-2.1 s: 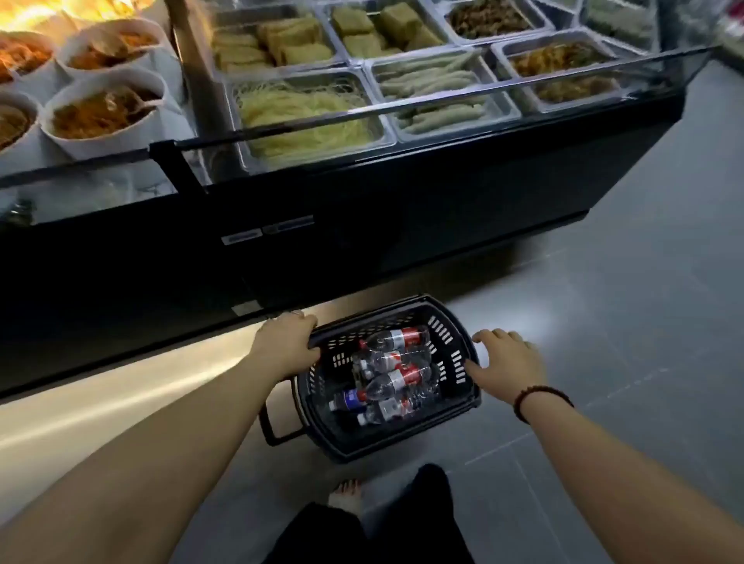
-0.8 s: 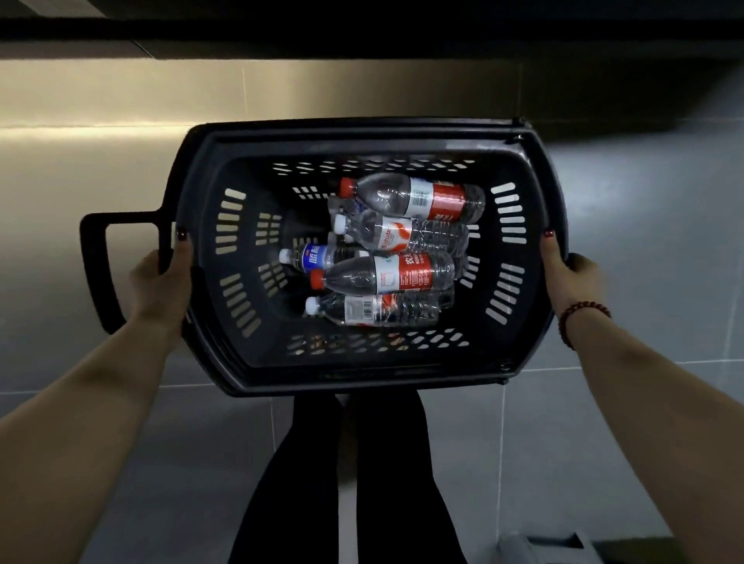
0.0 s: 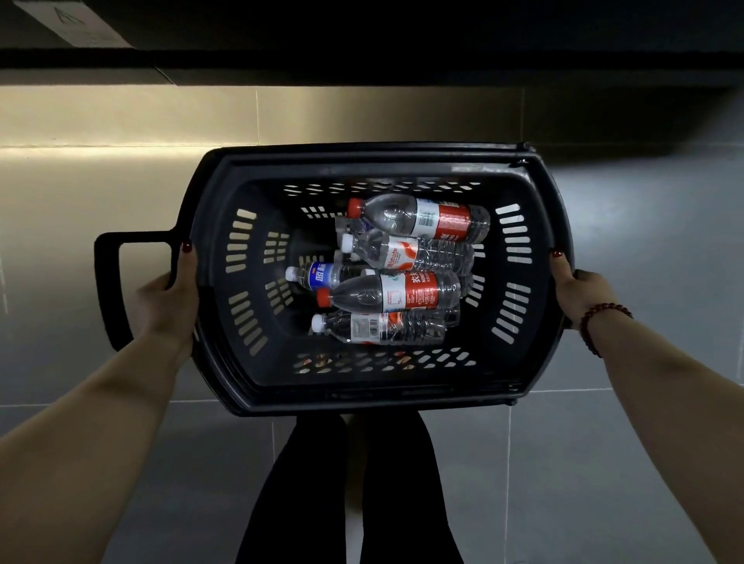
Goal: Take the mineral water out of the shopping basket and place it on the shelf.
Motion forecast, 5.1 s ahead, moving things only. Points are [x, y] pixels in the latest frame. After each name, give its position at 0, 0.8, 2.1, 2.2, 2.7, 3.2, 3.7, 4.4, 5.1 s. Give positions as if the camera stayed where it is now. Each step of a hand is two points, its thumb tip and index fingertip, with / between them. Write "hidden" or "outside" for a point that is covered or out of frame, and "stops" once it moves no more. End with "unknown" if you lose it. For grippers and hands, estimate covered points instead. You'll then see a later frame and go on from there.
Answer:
black shopping basket: [374, 277] [272, 360] outside outside outside outside outside outside outside
left hand: [184, 235]/[200, 286] outside unknown
right hand: [552, 248]/[547, 291] [557, 207]/[581, 268] unknown

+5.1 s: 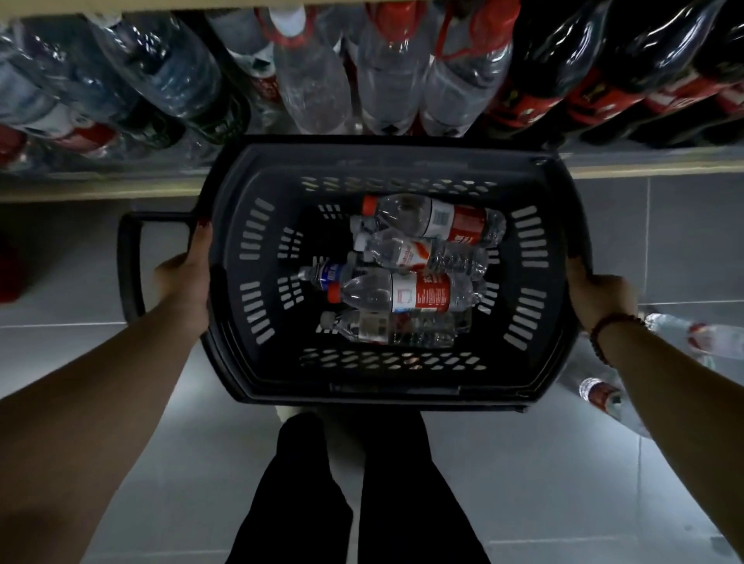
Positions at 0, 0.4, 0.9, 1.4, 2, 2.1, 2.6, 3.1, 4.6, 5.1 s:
red-capped water bottle: [436, 219] [436, 219] [436, 219] [436, 219] [436, 219] [436, 219] [436, 219] [429, 218] [457, 263] hidden
red-capped water bottle: [403, 291] [403, 291] [403, 291] [403, 291] [390, 292] [392, 289] [358, 264] [318, 286] outside hidden
left hand: [209, 213]/[218, 258] [207, 226]/[208, 279] [241, 296]/[227, 288] [338, 294]/[329, 286] [338, 285]/[340, 285] [341, 281]/[342, 280] [351, 250]/[379, 260] [315, 263]/[337, 277] unknown
right hand: [570, 251]/[568, 297] [563, 273]/[565, 303] [474, 326]/[491, 311] [377, 317]/[399, 289] [372, 317]/[394, 280] [378, 312]/[397, 273] [354, 243]/[352, 259] [430, 223]/[446, 207] [453, 298]/[398, 263] unknown

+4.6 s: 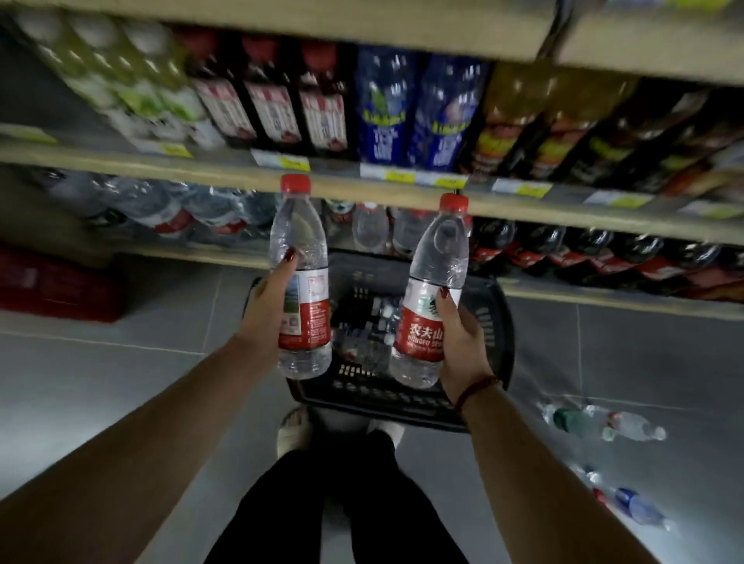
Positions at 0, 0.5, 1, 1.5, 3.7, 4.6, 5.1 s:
red-capped water bottle: [431, 297] [40, 115] hidden hidden hidden hidden hidden
red-capped water bottle: [301, 281] outside hidden hidden hidden hidden hidden
left hand: [305, 250]/[319, 274] outside unknown
right hand: [428, 293]/[416, 296] outside/[86, 119] unknown

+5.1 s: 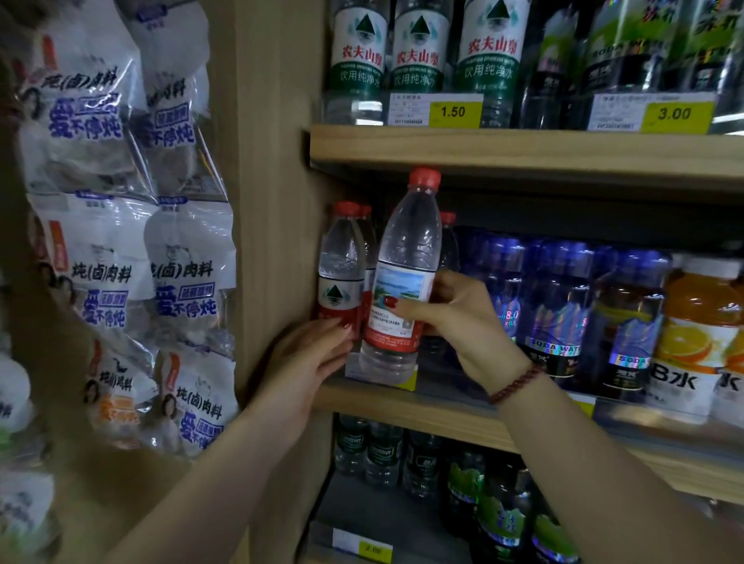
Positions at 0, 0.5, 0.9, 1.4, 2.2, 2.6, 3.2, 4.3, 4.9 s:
red-capped water bottle: [403, 279] [397, 259] [394, 284] [389, 285] [386, 281] [386, 281] hidden hidden hidden
left hand: [349, 331]/[350, 319] [360, 356]/[359, 345] [357, 361]/[354, 352] [358, 362]/[355, 353] [364, 372]/[361, 355] [504, 494]/[504, 467] outside outside outside
right hand: [390, 308]/[401, 282] [384, 275]/[397, 255] [381, 312]/[392, 289] [378, 315]/[387, 291] [397, 335]/[405, 314] [578, 521]/[575, 464] unknown

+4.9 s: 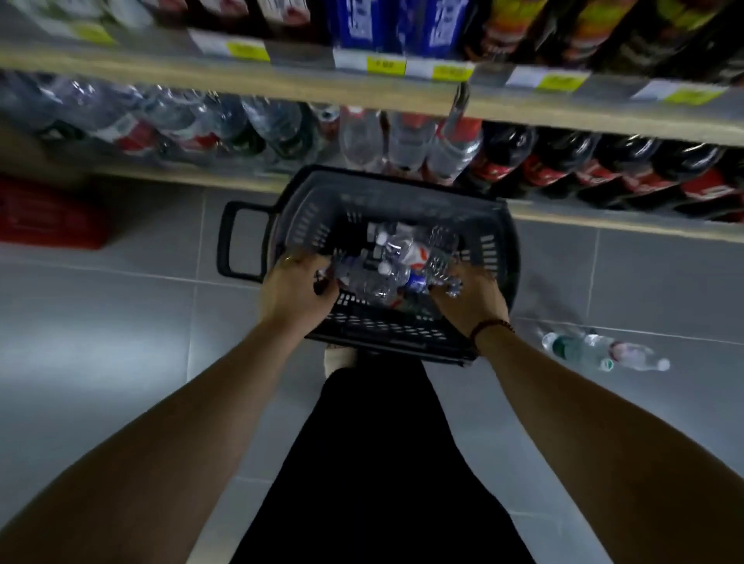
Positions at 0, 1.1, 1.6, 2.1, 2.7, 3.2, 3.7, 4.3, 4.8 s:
white-capped Wahaha water bottle: [415, 255] [413, 251] [402, 263] [337, 267] [333, 268] [326, 269] [276, 294] outside outside
white-capped Wahaha water bottle: [378, 288] [378, 288] [378, 288] [378, 288] [369, 297] [366, 267] [387, 271] outside outside
left hand: [334, 280]/[327, 265] [360, 278]/[355, 268] [366, 265]/[360, 258] [320, 244]/[345, 259] [316, 238]/[336, 253] [310, 238]/[330, 251] [233, 240]/[283, 270] outside outside
right hand: [432, 286]/[442, 264] [403, 263]/[419, 242] [396, 260]/[406, 258] [347, 247]/[347, 261] [349, 283]/[356, 267] [355, 272]/[364, 265] [382, 268]/[380, 267] outside outside

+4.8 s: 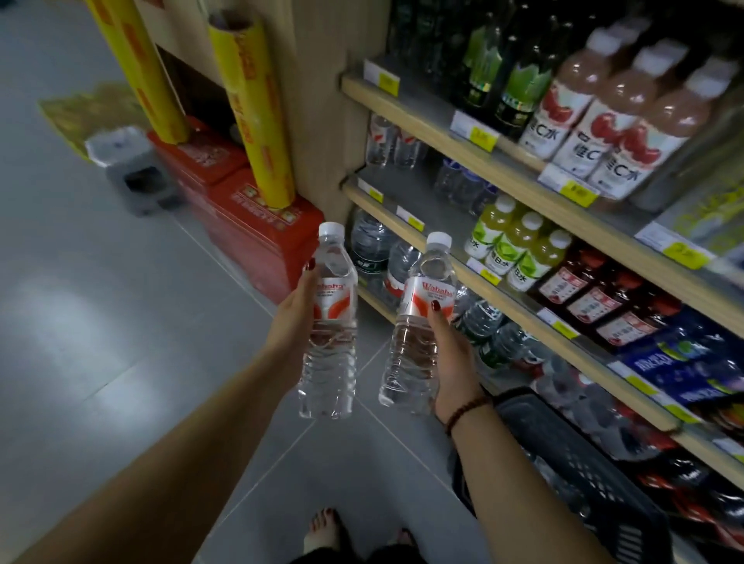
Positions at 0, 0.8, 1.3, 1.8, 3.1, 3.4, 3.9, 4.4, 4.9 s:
white-capped Wahaha water bottle: [329, 323] [329, 188] [329, 171] [347, 186] [359, 176] [358, 179] [356, 178] [353, 172] [358, 165]
white-capped Wahaha water bottle: [421, 323] [383, 173] [369, 158] [385, 159] [396, 145] [399, 147] [399, 139] [400, 138] [385, 134]
left hand: [324, 264]/[344, 292] [323, 149]/[336, 169] [333, 140]/[340, 157] [349, 158]/[353, 178] [355, 155]/[357, 173] [358, 160]/[358, 171] [348, 163]/[351, 165] [352, 154]/[353, 160] [356, 145]/[361, 155]
right hand: [426, 307]/[407, 322] [386, 169]/[379, 196] [373, 164]/[373, 173] [386, 153]/[392, 163] [390, 156]/[408, 144] [389, 169]/[410, 150] [388, 161]/[408, 150] [391, 158]/[407, 153] [369, 163]/[374, 161]

